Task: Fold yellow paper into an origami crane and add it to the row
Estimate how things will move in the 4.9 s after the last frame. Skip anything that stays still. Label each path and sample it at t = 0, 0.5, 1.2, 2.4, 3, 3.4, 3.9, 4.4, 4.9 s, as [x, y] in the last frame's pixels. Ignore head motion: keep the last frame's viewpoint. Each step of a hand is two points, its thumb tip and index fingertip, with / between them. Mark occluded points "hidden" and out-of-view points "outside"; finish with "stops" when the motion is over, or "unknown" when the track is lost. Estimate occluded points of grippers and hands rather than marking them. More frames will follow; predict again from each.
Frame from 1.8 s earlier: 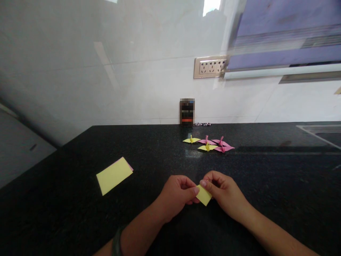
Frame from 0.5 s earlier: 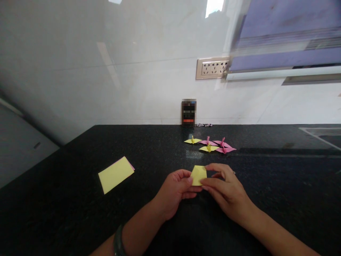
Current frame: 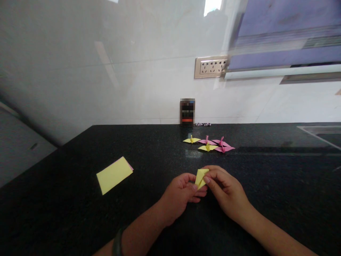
folded yellow origami paper: [201, 178] [199, 178] [199, 192] [198, 189] [201, 184] [202, 181] [209, 191] [201, 184] [204, 195]
left hand: [202, 184]/[203, 183] [202, 185]/[203, 186] [196, 192]/[200, 199] [197, 184]/[195, 194] [195, 182]/[195, 196] [198, 184]/[198, 196] [204, 192]/[205, 204] [203, 185]/[206, 196] [203, 188]/[200, 189]
right hand: [207, 179]/[203, 182] [206, 180]/[202, 183] [203, 193]/[203, 199] [197, 193]/[201, 202] [200, 187]/[202, 196] [201, 184]/[203, 190] [209, 176]/[208, 187] [205, 185]/[201, 188] [205, 187]/[207, 194]

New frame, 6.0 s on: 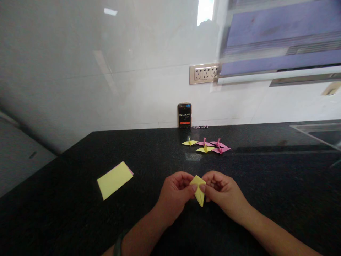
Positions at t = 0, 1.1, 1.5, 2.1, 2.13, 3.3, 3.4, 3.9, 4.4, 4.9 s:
folded yellow origami paper: [199, 190] [199, 190] [199, 190] [200, 196] [201, 195] [198, 190] [199, 191] [198, 182] [197, 190] [200, 180]
left hand: [199, 186]/[197, 183] [197, 186]/[198, 189] [197, 186]/[200, 189] [199, 188]/[202, 197] [198, 188]/[201, 196] [194, 182]/[196, 188] [195, 183]/[197, 189] [204, 191]/[202, 183] [202, 192]/[205, 197] [196, 185]/[199, 179]
right hand: [200, 187]/[202, 186] [203, 187]/[198, 183] [201, 187]/[199, 190] [202, 187]/[202, 194] [202, 187]/[202, 193] [197, 187]/[197, 190] [197, 188]/[199, 194] [204, 179]/[203, 191] [202, 193]/[197, 189] [202, 180]/[204, 183]

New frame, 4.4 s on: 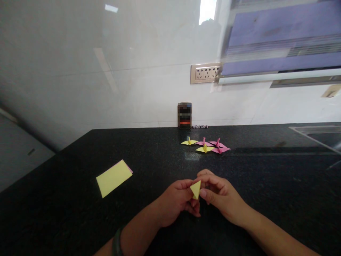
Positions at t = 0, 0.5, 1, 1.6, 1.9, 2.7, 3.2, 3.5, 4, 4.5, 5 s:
folded yellow origami paper: [196, 189] [199, 180] [198, 187] [199, 194] [200, 190] [197, 183] [197, 191] [198, 193] [201, 192] [199, 188] [199, 182]
left hand: [202, 191]/[205, 196] [196, 184]/[198, 179] [198, 183]/[197, 183] [198, 186]/[196, 186] [195, 181]/[197, 181] [199, 186]/[197, 185] [198, 185]/[198, 189] [196, 182]/[198, 188] [197, 184]/[198, 189] [199, 185]/[198, 184] [198, 187]/[197, 192]
right hand: [201, 192]/[197, 189] [202, 180]/[204, 182] [199, 185]/[199, 186] [200, 185]/[199, 186] [204, 183]/[203, 186] [199, 186]/[199, 186] [200, 186]/[201, 191] [200, 184]/[200, 191] [196, 189]/[200, 195] [202, 177]/[204, 193] [202, 180]/[198, 173]

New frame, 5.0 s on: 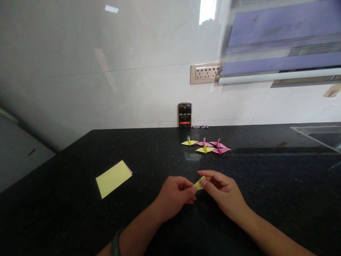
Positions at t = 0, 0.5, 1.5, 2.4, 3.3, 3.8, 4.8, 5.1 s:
folded yellow origami paper: [199, 183] [192, 185] [196, 176] [193, 175] [197, 183] [198, 183] [197, 179] [197, 182]
left hand: [198, 188]/[197, 193] [191, 176]/[191, 182] [193, 181]/[192, 173] [188, 178]/[189, 174] [190, 174]/[196, 180] [193, 179]/[197, 181] [199, 188]/[202, 181] [198, 183]/[199, 179]
right hand: [202, 181]/[198, 173] [194, 192]/[190, 189] [201, 179]/[200, 187] [203, 184]/[200, 189] [205, 179]/[201, 186] [205, 181]/[204, 177] [202, 181]/[199, 190] [206, 179]/[196, 191]

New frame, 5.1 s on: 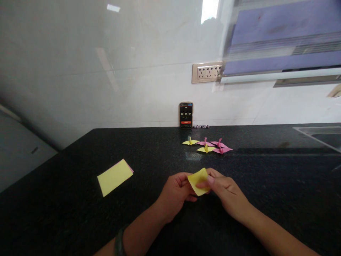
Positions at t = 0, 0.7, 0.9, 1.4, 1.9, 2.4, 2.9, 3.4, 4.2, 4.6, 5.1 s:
folded yellow origami paper: [199, 181] [197, 184] [195, 184] [202, 184] [203, 180] [204, 181] [205, 186] [208, 189] [205, 188] [205, 191] [201, 195]
left hand: [200, 182]/[201, 179] [199, 182]/[203, 178] [198, 182]/[200, 176] [202, 184]/[206, 178] [198, 184]/[199, 183] [198, 185]/[200, 186] [194, 178]/[199, 182] [200, 183]/[200, 184] [200, 180]/[201, 183] [201, 183]/[203, 186] [199, 186]/[198, 190]
right hand: [208, 178]/[198, 190] [201, 187]/[192, 192] [201, 188]/[195, 197] [203, 182]/[208, 185] [202, 179]/[199, 182] [203, 180]/[198, 182] [202, 183]/[202, 184] [202, 185]/[204, 184] [204, 178]/[200, 182] [205, 179]/[202, 181] [206, 183]/[197, 173]

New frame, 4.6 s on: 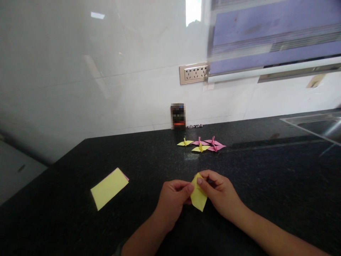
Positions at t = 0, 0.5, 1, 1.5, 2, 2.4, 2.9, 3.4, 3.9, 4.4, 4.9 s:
folded yellow origami paper: [199, 193] [196, 197] [187, 189] [190, 192] [190, 190] [189, 191] [190, 193] [189, 193] [190, 193] stops
left hand: [194, 185]/[197, 188] [193, 189]/[193, 193] [183, 189]/[188, 188] [187, 193]/[196, 180] [187, 182]/[191, 185] [186, 180]/[190, 186] [188, 182]/[191, 189] stops
right hand: [198, 180]/[195, 182] [199, 184]/[190, 175] [193, 195]/[191, 195] [194, 191]/[192, 194] [193, 182]/[194, 187] [193, 186]/[189, 185] [193, 182]/[189, 184] [192, 186]/[191, 187] [192, 188]/[192, 189] [192, 189]/[192, 190] [193, 190]/[195, 191]

